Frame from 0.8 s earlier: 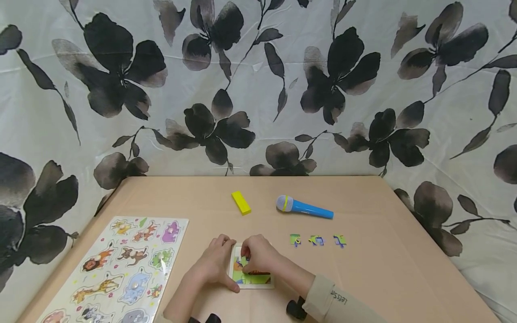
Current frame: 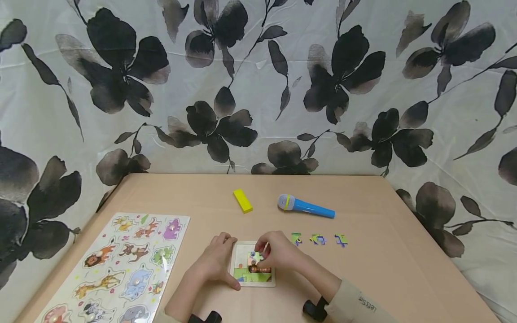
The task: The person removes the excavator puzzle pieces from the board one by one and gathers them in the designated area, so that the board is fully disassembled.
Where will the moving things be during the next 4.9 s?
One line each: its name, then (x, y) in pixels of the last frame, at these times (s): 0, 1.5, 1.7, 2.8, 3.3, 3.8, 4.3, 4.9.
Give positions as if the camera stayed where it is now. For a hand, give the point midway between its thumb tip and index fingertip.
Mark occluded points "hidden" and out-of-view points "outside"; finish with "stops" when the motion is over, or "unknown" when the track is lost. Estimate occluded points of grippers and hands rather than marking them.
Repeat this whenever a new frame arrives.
green and orange puzzle piece: (256, 258) (300, 257) stops
right hand: (254, 262) (302, 260) (302, 261) (301, 261) (295, 258) (279, 258) (259, 260) (248, 263)

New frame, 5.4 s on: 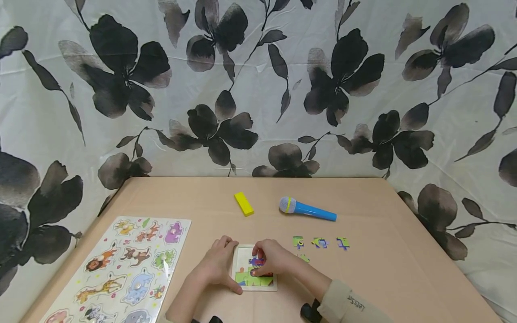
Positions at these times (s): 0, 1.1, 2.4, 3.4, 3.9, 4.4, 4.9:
purple and red puzzle piece: (255, 264) (256, 264) (288, 258) (322, 256) (323, 259) stops
right hand: (251, 268) (253, 267) (287, 260) (323, 258) stops

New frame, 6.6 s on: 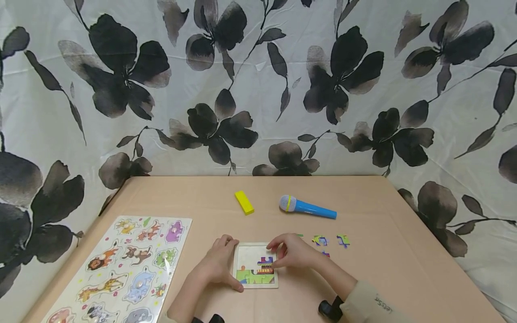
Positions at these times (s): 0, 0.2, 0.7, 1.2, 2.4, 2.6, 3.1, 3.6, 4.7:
purple striped puzzle piece: (266, 262) (266, 262) (264, 260) (263, 256) (263, 256) (265, 255) (278, 253) (302, 254) (344, 256)
right hand: (267, 259) (263, 260) (261, 261) (259, 258) (261, 259) (263, 258) (277, 256) (302, 257) (346, 260)

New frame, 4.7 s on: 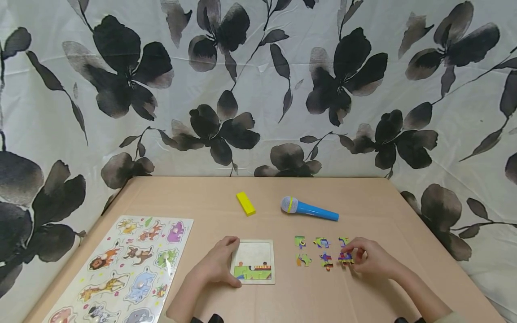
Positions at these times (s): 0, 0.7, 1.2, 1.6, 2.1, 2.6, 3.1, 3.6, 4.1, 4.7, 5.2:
right hand: (348, 262) (352, 265) (350, 264) (337, 262) (315, 261) (289, 267) (265, 267) (247, 273) (237, 273) stops

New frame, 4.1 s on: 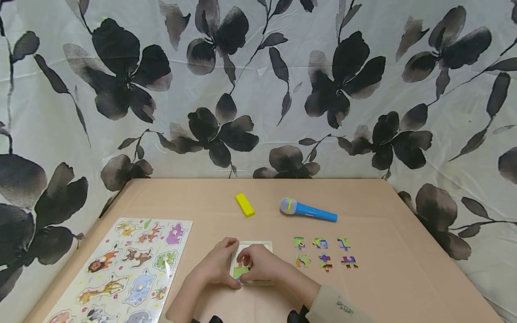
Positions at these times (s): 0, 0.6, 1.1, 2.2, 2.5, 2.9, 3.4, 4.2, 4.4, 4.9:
green corner puzzle piece with blue spot: (240, 273) (240, 272) (240, 272) (267, 270) (281, 273) (299, 276) (307, 280) (306, 283) stops
right hand: (237, 274) (238, 276) (238, 275) (265, 274) (279, 276) (297, 279) (305, 283) (304, 286) (304, 286) (294, 281)

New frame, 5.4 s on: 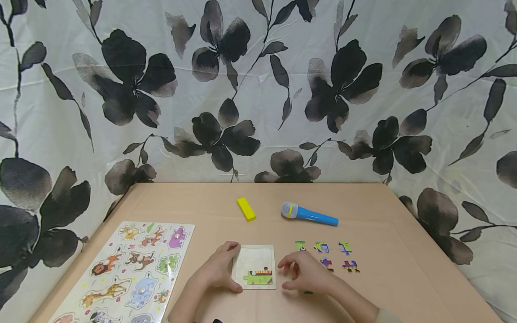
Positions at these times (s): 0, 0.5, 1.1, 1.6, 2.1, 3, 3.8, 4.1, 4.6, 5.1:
green puzzle piece with red track: (254, 278) (254, 278) (254, 278) (253, 278) (252, 278) (252, 278) (254, 277) (261, 278) (281, 280) (310, 281)
right hand: (278, 280) (261, 278) (250, 279) (249, 283) (250, 283) (250, 282) (252, 282) (258, 282) (277, 283) (306, 286)

